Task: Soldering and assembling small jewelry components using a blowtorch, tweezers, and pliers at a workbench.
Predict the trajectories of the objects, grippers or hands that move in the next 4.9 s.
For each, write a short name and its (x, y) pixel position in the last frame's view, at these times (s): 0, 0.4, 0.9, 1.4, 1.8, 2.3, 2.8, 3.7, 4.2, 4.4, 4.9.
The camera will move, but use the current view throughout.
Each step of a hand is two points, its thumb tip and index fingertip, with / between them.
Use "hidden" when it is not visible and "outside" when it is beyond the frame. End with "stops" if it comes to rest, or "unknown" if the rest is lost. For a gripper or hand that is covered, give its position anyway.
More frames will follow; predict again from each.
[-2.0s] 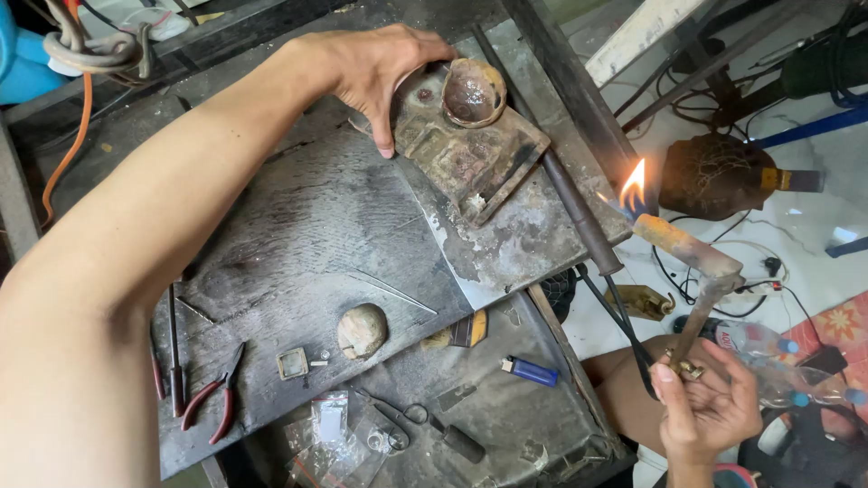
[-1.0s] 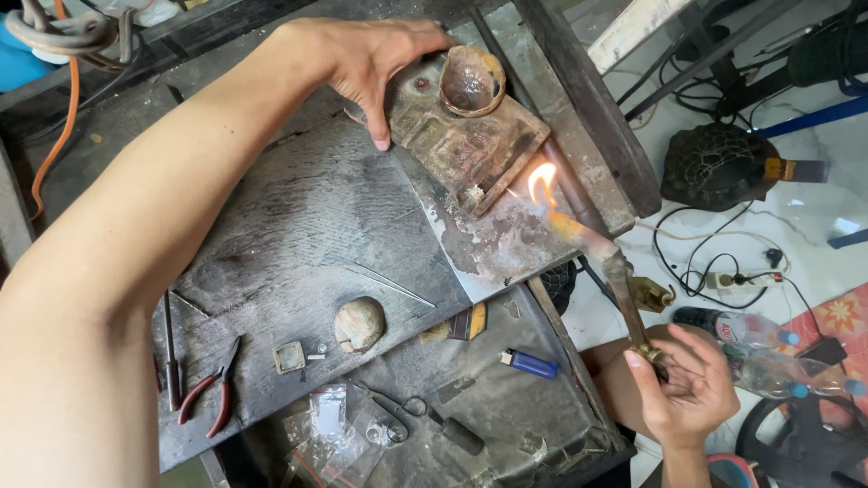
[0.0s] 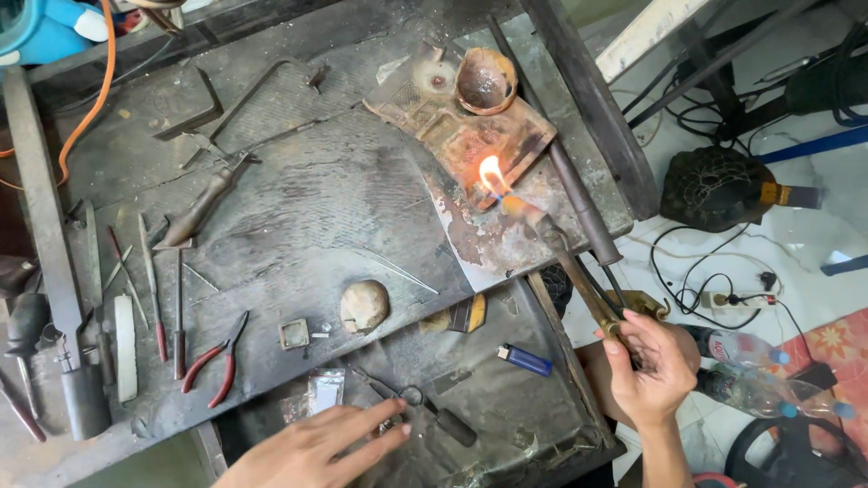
left hand: (371, 470)/(401, 430) (323, 464)/(333, 439) (310, 466)/(318, 432) (307, 466)/(318, 430) (305, 458)/(314, 427) (425, 438)/(450, 402) (405, 423)/(458, 400) (419, 407)/(441, 391) (416, 408)/(438, 390) stops
right hand: (611, 337)/(630, 314) (602, 333)/(619, 316) (595, 332)/(607, 319) (595, 334)/(608, 322) (596, 336)/(608, 324) (591, 338)/(606, 327) (592, 339)/(603, 328) stops

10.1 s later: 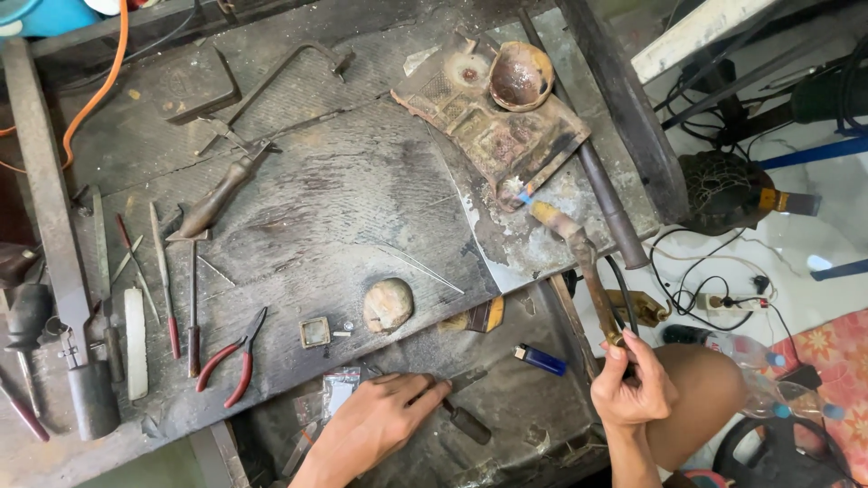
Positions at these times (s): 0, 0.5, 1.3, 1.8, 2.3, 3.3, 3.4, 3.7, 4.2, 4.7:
left hand: (420, 403)/(443, 384) (422, 402)/(443, 383) (428, 399)/(439, 378) (425, 396)/(436, 370) (404, 337)/(381, 294) (410, 320)/(383, 290) stops

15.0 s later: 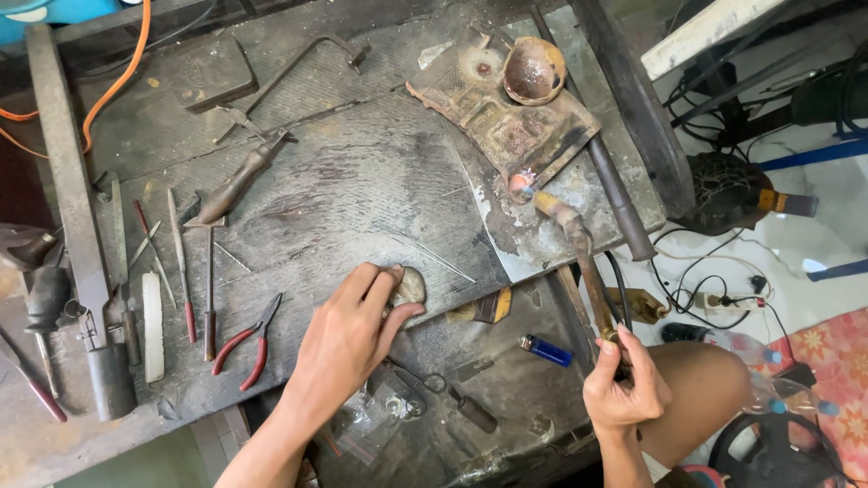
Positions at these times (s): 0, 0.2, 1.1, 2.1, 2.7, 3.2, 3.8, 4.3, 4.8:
brass gas blowtorch: (589, 267) (587, 267) (599, 261) (621, 250) (611, 257) (606, 258) (608, 262) (610, 264) (598, 258)
right hand: (614, 343)/(625, 332) (615, 343)/(624, 330) (626, 335)/(636, 324) (646, 322)/(656, 308) (636, 332)/(647, 319) (629, 336)/(641, 324) (635, 336)/(644, 324) (638, 340)/(644, 326) (630, 333)/(640, 323)

